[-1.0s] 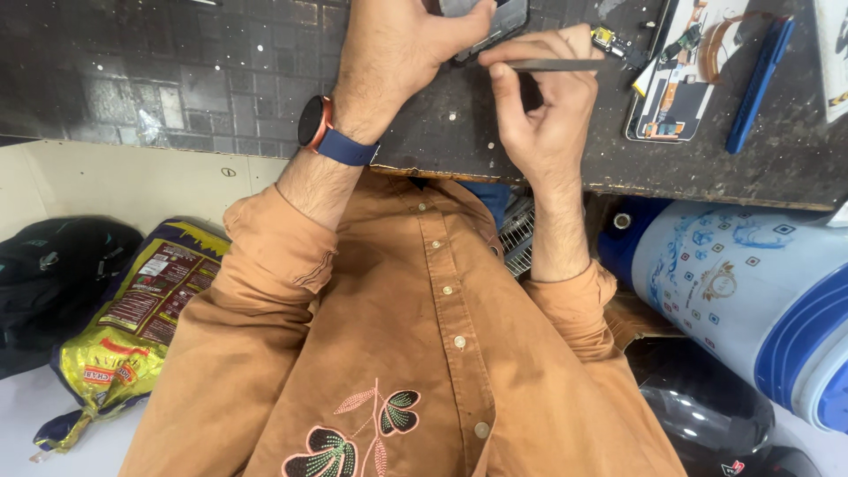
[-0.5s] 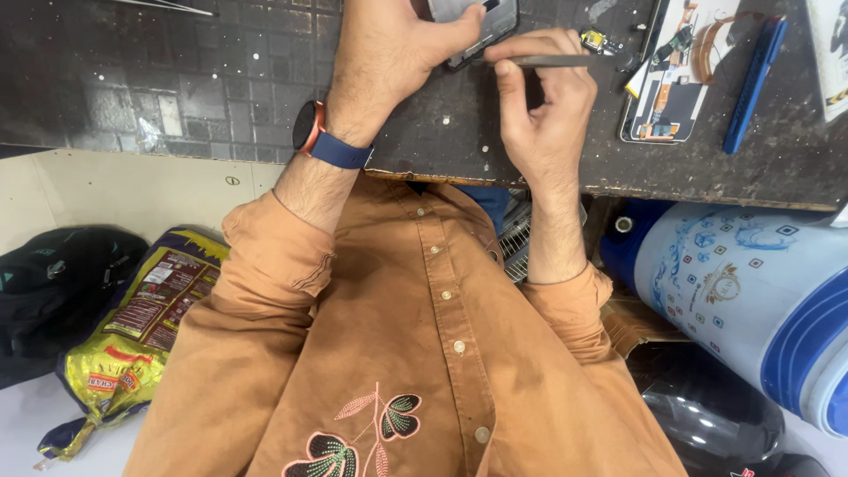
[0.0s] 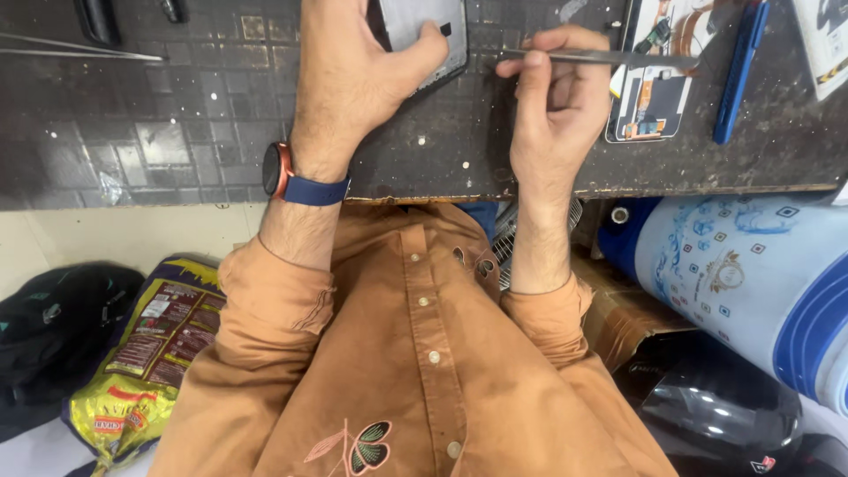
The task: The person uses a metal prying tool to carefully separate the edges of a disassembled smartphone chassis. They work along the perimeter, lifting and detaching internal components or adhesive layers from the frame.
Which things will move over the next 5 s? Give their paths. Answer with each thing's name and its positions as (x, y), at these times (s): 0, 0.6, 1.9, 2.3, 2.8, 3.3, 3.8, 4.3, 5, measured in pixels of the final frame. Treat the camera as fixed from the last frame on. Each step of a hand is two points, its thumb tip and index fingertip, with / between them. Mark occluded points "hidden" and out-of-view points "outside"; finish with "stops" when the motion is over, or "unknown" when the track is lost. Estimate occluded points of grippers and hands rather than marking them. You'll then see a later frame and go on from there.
gray smartphone chassis: (419, 19) outside outside outside outside outside outside outside outside
metal prying tool: (596, 57) (566, 91) (567, 67) (561, 64) (555, 67) (559, 65) (565, 37) stops
left hand: (429, 29)/outside (456, 8)/outside outside outside outside outside stops
right hand: (533, 57)/(541, 42) (522, 66)/(532, 57) (520, 53)/(538, 38) (519, 50)/(535, 41) (516, 52)/(530, 46) (519, 48)/(533, 44) (526, 39)/(526, 24) (524, 37)/(525, 27) (520, 37)/(517, 25)

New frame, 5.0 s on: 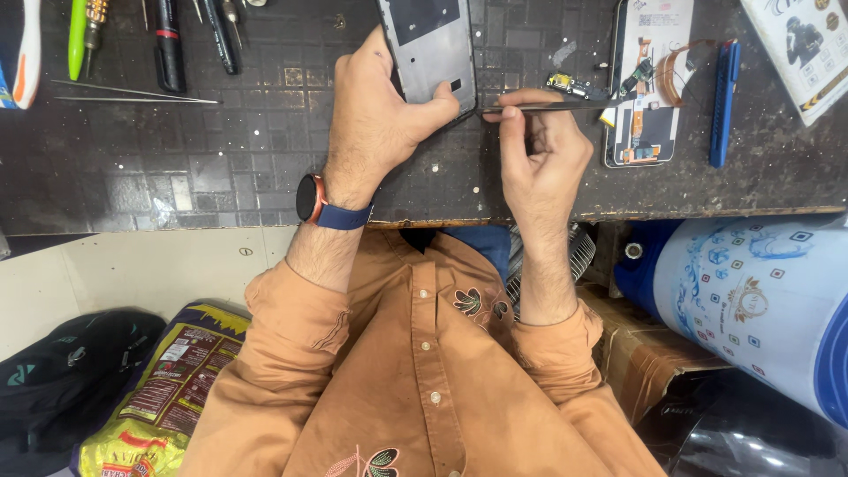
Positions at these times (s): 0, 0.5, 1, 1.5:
right hand: (512, 108)/(508, 98) (509, 112)/(503, 104) (512, 111)/(505, 101) (503, 117)/(494, 110)

